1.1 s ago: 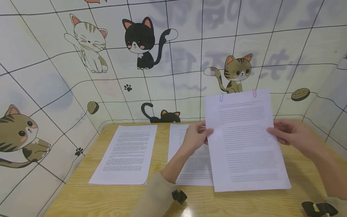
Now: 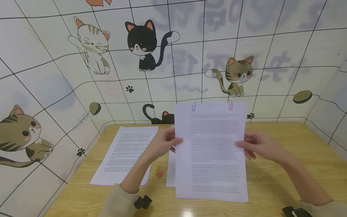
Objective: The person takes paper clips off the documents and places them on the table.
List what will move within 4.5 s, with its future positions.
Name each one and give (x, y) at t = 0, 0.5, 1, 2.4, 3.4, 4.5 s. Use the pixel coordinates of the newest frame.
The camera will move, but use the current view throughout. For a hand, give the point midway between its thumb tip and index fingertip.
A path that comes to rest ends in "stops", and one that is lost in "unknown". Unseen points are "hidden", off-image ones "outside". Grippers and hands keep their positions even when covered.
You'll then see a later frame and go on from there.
stack of printed white pages: (211, 149) (207, 152) (206, 158) (205, 162) (208, 159) (209, 159)
blue paper clip: (194, 107) (188, 111) (181, 122) (177, 129) (169, 127) (161, 154)
pink paper clip: (230, 105) (226, 108) (218, 115) (214, 118) (218, 115) (217, 115)
left hand: (185, 138) (178, 132) (175, 124) (180, 127) (171, 126) (165, 152)
right hand: (238, 144) (233, 144) (229, 147) (229, 149) (233, 146) (234, 147)

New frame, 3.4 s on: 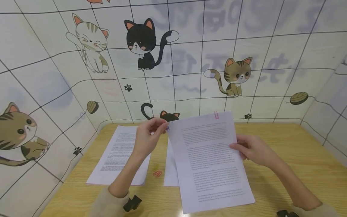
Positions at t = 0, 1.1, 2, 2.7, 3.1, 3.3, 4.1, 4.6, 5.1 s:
blue paper clip: (168, 127) (160, 154) hidden (155, 165) stops
left hand: (170, 126) (163, 151) (157, 161) (156, 156) (160, 146) (163, 141) (179, 127) (191, 123) (204, 117)

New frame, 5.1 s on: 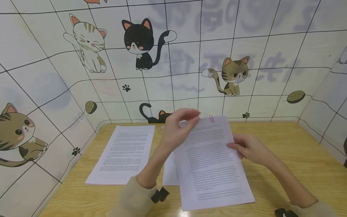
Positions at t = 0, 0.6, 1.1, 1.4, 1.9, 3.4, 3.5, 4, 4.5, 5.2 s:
pink paper clip: (211, 119) (211, 119) (211, 121) (210, 118) (205, 117) (175, 140) (174, 142) (164, 154) (156, 164) (151, 173)
left hand: (201, 116) (211, 117) (213, 119) (211, 116) (206, 114) (178, 139) (176, 141) (167, 151) (159, 162) (154, 173)

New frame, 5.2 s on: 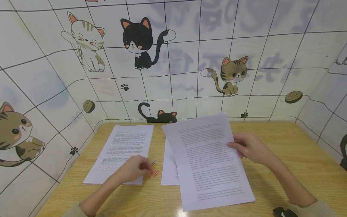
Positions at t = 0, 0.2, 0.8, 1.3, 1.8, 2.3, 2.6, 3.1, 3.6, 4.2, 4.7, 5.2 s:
stack of printed white pages: (205, 159) (205, 159) (205, 159) (205, 158) (205, 156) (206, 152) (207, 148) (208, 142) (212, 138) (228, 132) (240, 132) (249, 135)
left hand: (153, 173) (152, 174) (153, 170) (160, 158) (169, 151) (176, 147) (178, 148) (180, 143) (184, 140) (200, 136) (211, 138) (222, 140)
right hand: (229, 145) (228, 145) (229, 145) (229, 145) (229, 143) (231, 139) (232, 137) (236, 134) (242, 136) (258, 130) (269, 128) (277, 130)

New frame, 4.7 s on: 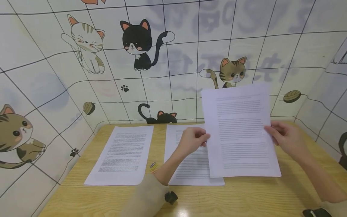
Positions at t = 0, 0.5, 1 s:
stack of printed white pages: (239, 131) (248, 134) hidden
left hand: (211, 138) (222, 139) unknown
right hand: (268, 127) (276, 129) unknown

